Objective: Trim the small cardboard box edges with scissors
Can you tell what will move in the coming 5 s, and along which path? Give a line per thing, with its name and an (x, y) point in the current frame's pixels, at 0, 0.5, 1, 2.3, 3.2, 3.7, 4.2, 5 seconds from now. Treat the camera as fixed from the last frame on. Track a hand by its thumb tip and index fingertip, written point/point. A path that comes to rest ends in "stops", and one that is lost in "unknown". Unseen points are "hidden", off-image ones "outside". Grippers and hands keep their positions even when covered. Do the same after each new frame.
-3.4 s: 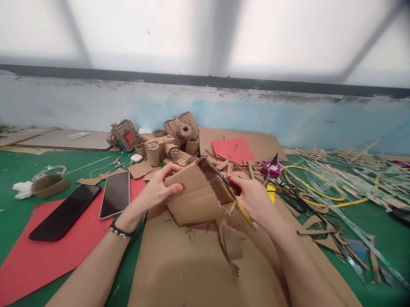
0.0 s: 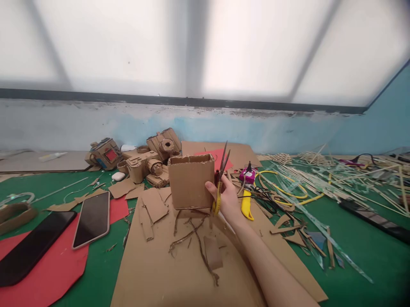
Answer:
small open cardboard box: (192, 182) (190, 184) (189, 180) (167, 169) (167, 170) (188, 183) (188, 202) (165, 175)
scissors with red and yellow handles: (220, 177) (219, 179) (219, 180) (203, 186) (204, 185) (210, 184) (207, 186) (210, 183)
right hand: (205, 181)/(205, 172) (202, 183)/(203, 174) (200, 187)/(203, 171) (199, 192)/(205, 183) (199, 190)/(204, 184) (196, 188)/(202, 183) (191, 200)/(189, 190) (198, 190)/(208, 184)

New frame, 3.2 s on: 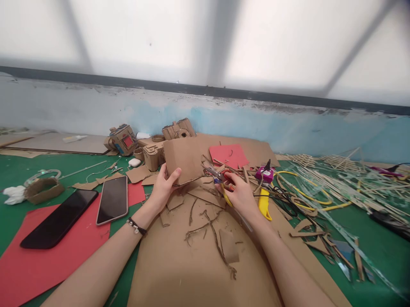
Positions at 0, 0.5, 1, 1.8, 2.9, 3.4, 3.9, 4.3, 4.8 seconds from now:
small open cardboard box: (184, 160) (205, 175) (206, 194) (183, 166) (188, 173) (191, 177) (188, 176) (187, 179) (187, 181)
scissors with red and yellow handles: (220, 179) (228, 178) (226, 180) (229, 178) (224, 183) (223, 183) (229, 185) (228, 185) (226, 188)
left hand: (181, 167)/(176, 162) (193, 178)/(195, 169) (193, 195)/(200, 170) (184, 177)/(162, 155) (187, 180)/(172, 164) (189, 187)/(179, 167) (186, 190)/(178, 168) (184, 195)/(180, 170) (184, 198)/(182, 168)
right hand: (215, 184)/(220, 178) (214, 181)/(218, 177) (210, 193)/(206, 182) (217, 183)/(226, 179) (214, 184)/(225, 191) (212, 186)/(225, 190) (215, 188)/(229, 189) (218, 187)/(235, 191) (219, 190)/(233, 192)

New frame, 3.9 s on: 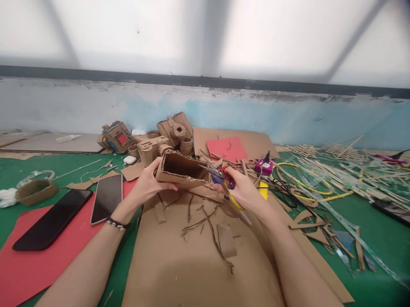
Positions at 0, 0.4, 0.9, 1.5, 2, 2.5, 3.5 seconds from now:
small open cardboard box: (183, 171) (182, 175) (182, 177) (187, 180) (188, 181) (189, 181) (194, 192)
scissors with red and yellow handles: (225, 179) (225, 180) (223, 182) (221, 179) (218, 175) (216, 172) (217, 169)
left hand: (181, 186)/(173, 164) (179, 191)/(175, 166) (179, 194)/(177, 164) (182, 197)/(179, 169) (183, 197)/(180, 169) (184, 196)/(182, 167) (185, 196)/(184, 173)
right hand: (211, 183)/(226, 184) (214, 182)/(232, 185) (215, 184)/(230, 186) (216, 184)/(228, 181) (219, 179)/(223, 175) (222, 176)/(221, 173) (220, 175)/(220, 174)

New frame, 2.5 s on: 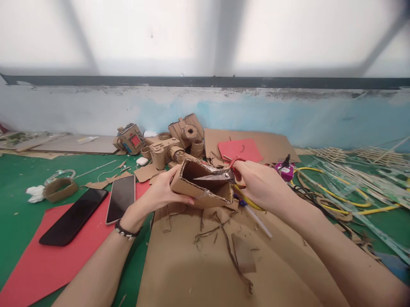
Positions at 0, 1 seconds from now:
small open cardboard box: (202, 185) (208, 198)

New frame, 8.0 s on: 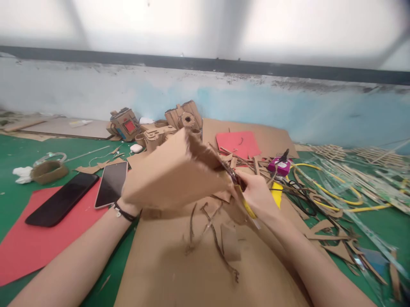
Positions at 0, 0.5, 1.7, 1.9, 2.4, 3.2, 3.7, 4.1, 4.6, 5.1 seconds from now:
small open cardboard box: (176, 172) (187, 148) (187, 152) (191, 156) (191, 157) (180, 145) (184, 148) (186, 148) (189, 154) (193, 157)
scissors with red and yellow handles: (236, 183) (236, 176) (235, 178) (237, 179) (236, 179) (235, 175) (238, 177) (238, 175) (239, 178) (241, 179)
left hand: (165, 149)/(178, 153) (178, 160)/(177, 147) (178, 162)/(178, 150) (178, 164)/(178, 151) (178, 166)/(179, 154) (169, 156)/(171, 148) (176, 159)/(177, 148) (178, 159)/(179, 149) (182, 164)/(181, 153) (187, 167)/(186, 155)
right hand: (219, 181)/(234, 189) (221, 174)/(226, 179) (221, 176)/(233, 185) (222, 178)/(230, 183) (223, 180)/(225, 181) (220, 179)/(225, 180) (222, 174)/(228, 183) (223, 173)/(234, 184) (223, 175)/(234, 185) (226, 175)/(232, 183)

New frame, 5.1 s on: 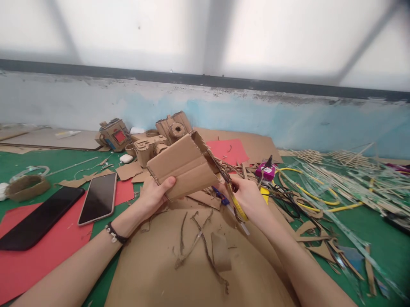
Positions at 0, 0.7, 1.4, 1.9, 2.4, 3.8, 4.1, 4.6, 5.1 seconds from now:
small open cardboard box: (183, 166) (177, 162) (183, 170) (188, 171) (188, 174) (183, 168) stops
left hand: (176, 177)/(177, 165) (168, 173)/(173, 166) (174, 176)/(175, 168) (177, 179)/(180, 170) (178, 179)/(180, 170) (174, 173)/(176, 169) (177, 176)/(178, 170) (176, 174)/(179, 172) (174, 174)/(178, 172)

